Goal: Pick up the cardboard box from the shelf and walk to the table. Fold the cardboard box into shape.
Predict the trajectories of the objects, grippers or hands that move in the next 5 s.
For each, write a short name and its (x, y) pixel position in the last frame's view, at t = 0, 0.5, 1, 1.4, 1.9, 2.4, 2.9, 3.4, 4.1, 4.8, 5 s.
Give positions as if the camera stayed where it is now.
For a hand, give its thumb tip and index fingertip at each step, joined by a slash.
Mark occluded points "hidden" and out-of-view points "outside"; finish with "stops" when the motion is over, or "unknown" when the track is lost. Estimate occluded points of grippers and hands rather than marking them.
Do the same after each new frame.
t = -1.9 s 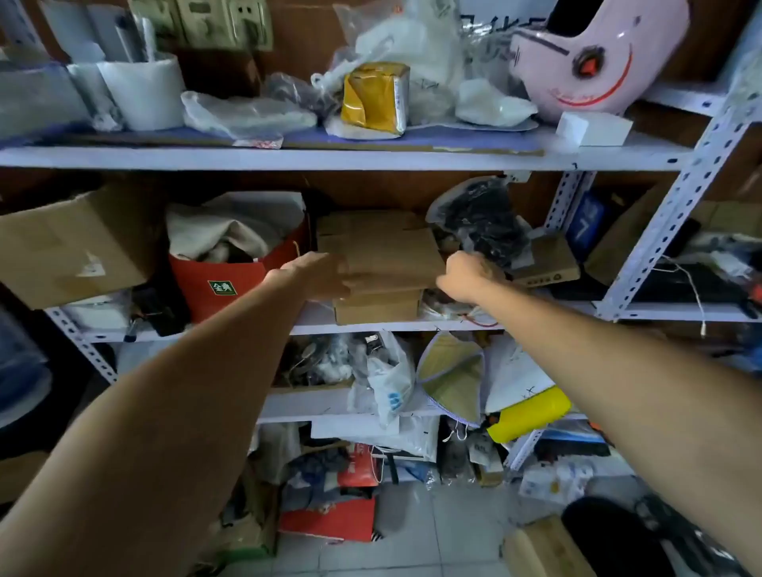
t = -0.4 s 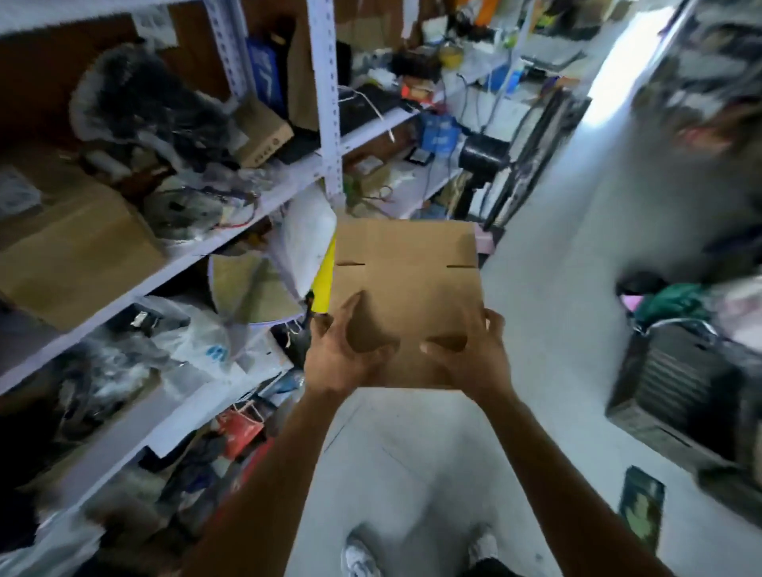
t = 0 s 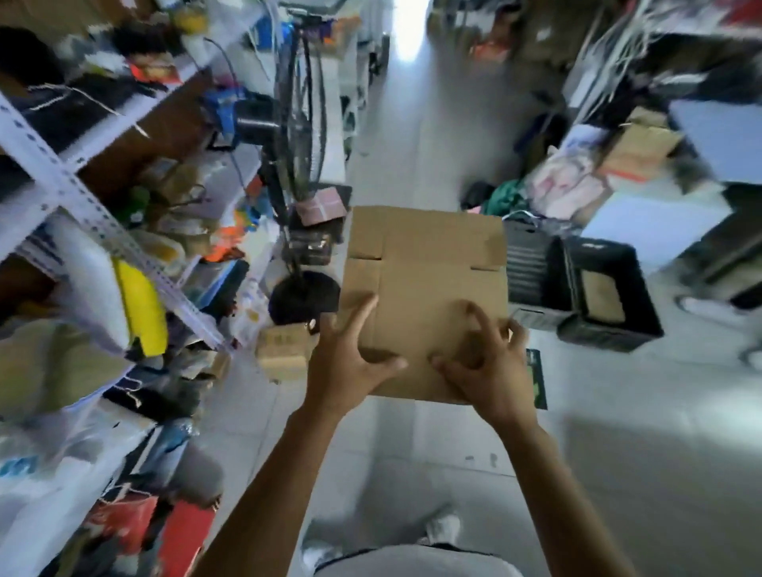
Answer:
small brown cardboard box: (424, 303) (692, 307) outside outside outside outside outside outside outside outside outside
left hand: (405, 362)/(376, 295) (648, 342)/(642, 279) outside outside outside outside outside outside outside outside outside
right hand: (433, 357)/(472, 304) (687, 361)/(741, 333) outside outside outside outside outside outside outside outside outside

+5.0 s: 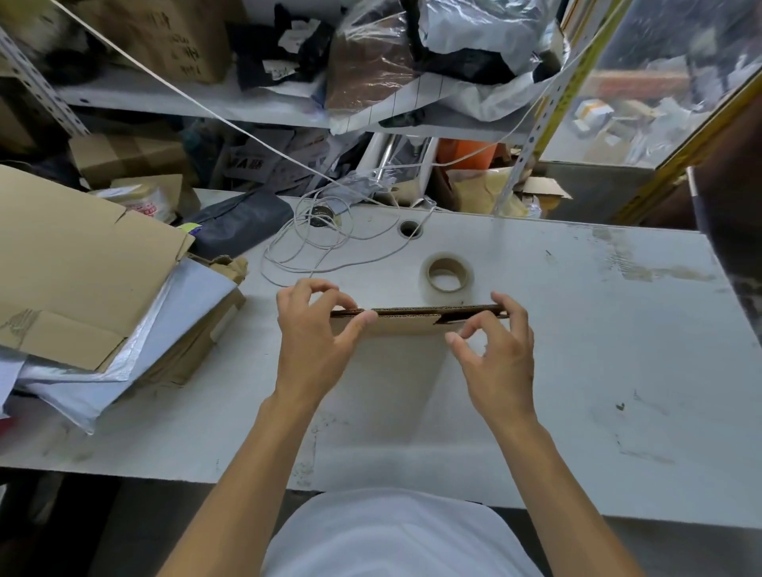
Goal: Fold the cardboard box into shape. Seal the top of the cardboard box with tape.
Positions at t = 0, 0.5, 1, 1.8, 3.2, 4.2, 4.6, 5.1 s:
small brown cardboard box: (405, 322) (418, 307) (427, 319) (409, 288) (434, 333) (385, 322) (395, 309) (436, 310)
roll of clear packing tape: (446, 278) (446, 278) (446, 278) (446, 278) (446, 278) (446, 278) (443, 275) (443, 236)
left hand: (369, 311)/(357, 311) (384, 296)/(371, 299) (386, 297)/(378, 291) (364, 290)/(353, 252) (397, 331)/(354, 265) (360, 323)/(352, 300) (365, 320)/(359, 296) (412, 316)/(406, 293)
right hand: (449, 337)/(461, 338) (467, 314)/(489, 283) (454, 300)/(490, 292) (430, 311)/(479, 266) (467, 321)/(483, 292) (452, 285)/(448, 261) (444, 301)/(444, 288) (456, 261)/(455, 251)

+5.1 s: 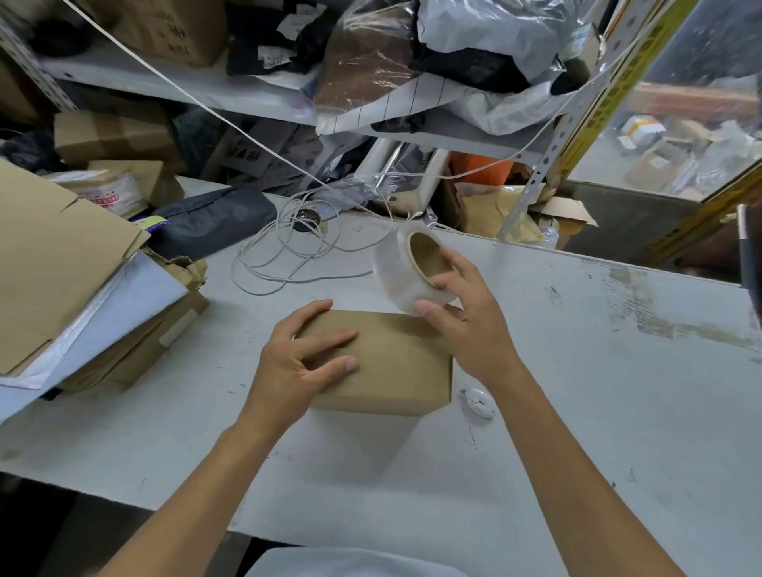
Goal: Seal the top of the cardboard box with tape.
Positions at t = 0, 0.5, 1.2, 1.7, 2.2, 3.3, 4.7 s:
small brown cardboard box: (381, 362) (379, 369) (375, 383) stops
roll of clear packing tape: (416, 267) (395, 292) (375, 289) (369, 296) (360, 304) (369, 326) (336, 346)
left hand: (355, 363)/(355, 332) (366, 351)/(330, 280) (348, 306)/(344, 291) (378, 331)/(342, 276) (384, 336)/(329, 265) (368, 343)/(347, 272) (370, 312)/(347, 245)
right hand: (419, 302)/(419, 290) (400, 325)/(404, 306) (385, 319)/(392, 302) (382, 321)/(392, 301) (373, 335)/(397, 291) (365, 349)/(384, 327) (382, 323)/(379, 280)

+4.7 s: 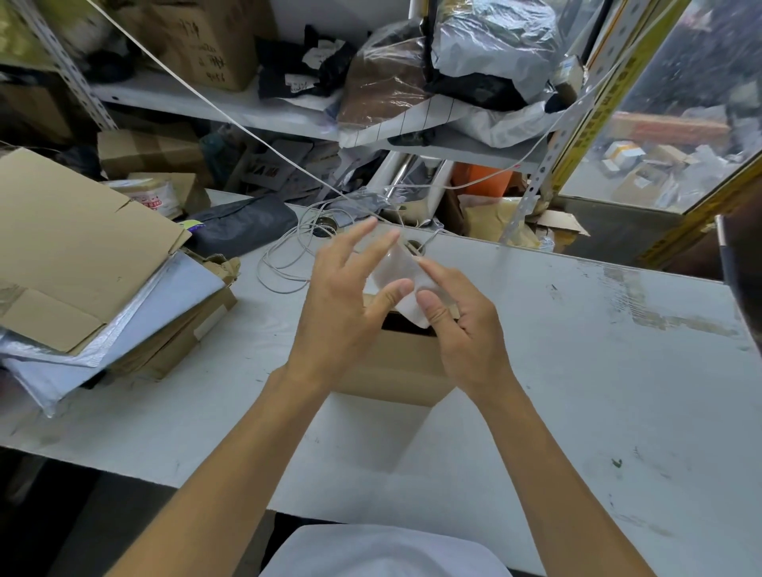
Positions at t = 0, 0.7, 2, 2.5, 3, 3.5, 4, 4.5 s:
roll of clear packing tape: (402, 280) (414, 296) (415, 298) (417, 295) (413, 297) stops
left hand: (411, 276)/(389, 223) (396, 297)/(372, 255) (395, 299)/(375, 258) (376, 284)/(377, 260) (369, 280)/(372, 271) (365, 277)/(370, 273) (371, 277)/(374, 266) (353, 272)/(365, 282)
right hand: (419, 287)/(415, 253) (402, 334)/(414, 284) (395, 337)/(418, 289) (391, 336)/(420, 289) (384, 342)/(416, 293) (379, 340)/(408, 291) (387, 340)/(412, 287) (384, 344)/(404, 291)

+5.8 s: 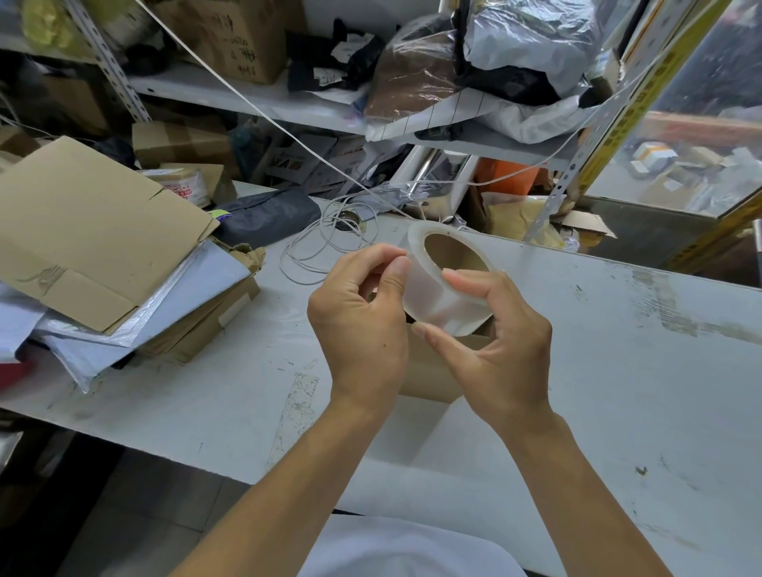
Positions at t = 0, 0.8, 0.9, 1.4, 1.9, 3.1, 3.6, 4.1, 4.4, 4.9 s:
small brown cardboard box: (426, 363) (426, 363) (426, 363) (426, 363) (426, 363) (426, 363) (426, 363) (426, 363) (426, 363) (413, 322)
roll of clear packing tape: (448, 276) (442, 277) (440, 277) (440, 279) (441, 288) (456, 280) (480, 304) (511, 291) (476, 288) (494, 291)
left hand: (398, 259)/(407, 257) (391, 257)/(396, 255) (385, 256)/(390, 259) (388, 263)/(391, 273) (396, 265)/(397, 268) (408, 272)/(410, 280) (414, 272)/(402, 257) (361, 276)/(357, 279) (364, 279)/(361, 283) (367, 280)/(365, 284)
right hand: (413, 323)/(445, 273) (417, 323)/(444, 273) (415, 324)/(440, 273) (425, 319)/(448, 264) (433, 327)/(451, 272) (432, 310)/(449, 252) (462, 330)/(484, 276) (487, 331)/(520, 264) (469, 310)/(499, 266) (507, 291)/(514, 272)

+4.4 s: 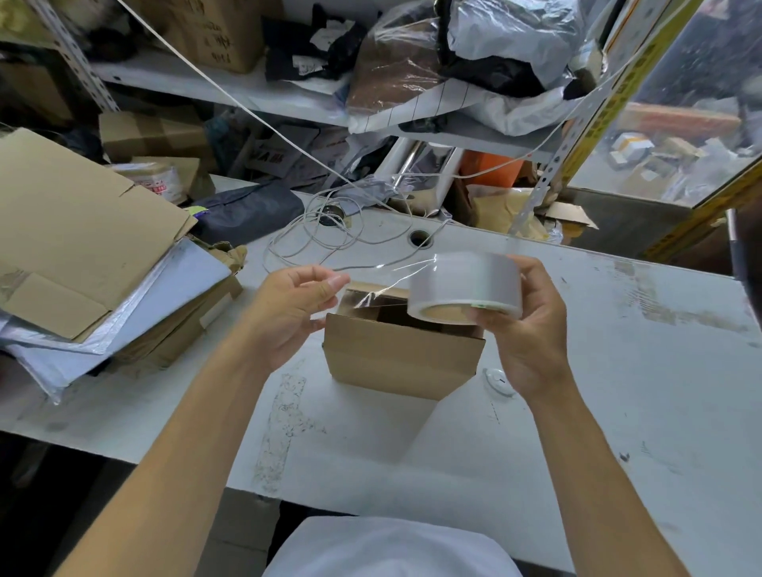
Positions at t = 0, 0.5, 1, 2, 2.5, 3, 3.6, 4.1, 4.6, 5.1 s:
small brown cardboard box: (402, 345) (405, 333) (408, 337) (410, 351) (381, 338) (366, 325) (353, 327) (352, 327) (359, 331) (365, 332)
roll of clear packing tape: (466, 288) (484, 290) (471, 294) (464, 300) (461, 297) (445, 298) (442, 301) (442, 302) (447, 303) (448, 305)
left hand: (350, 280)/(348, 284) (354, 280)/(352, 285) (347, 278)/(345, 282) (335, 279)/(333, 280) (331, 287)/(326, 289) (316, 290)/(314, 292) (319, 295)/(318, 299) (318, 292)/(316, 299) (324, 297)/(328, 303) (332, 302)/(331, 307)
right hand: (459, 311)/(489, 265) (497, 290)/(504, 270) (480, 298)/(492, 276) (472, 295)/(488, 292) (474, 284)/(465, 293) (455, 301)/(465, 304) (447, 295)/(455, 291) (446, 297)/(456, 287) (452, 300)/(458, 289) (452, 303)/(459, 294)

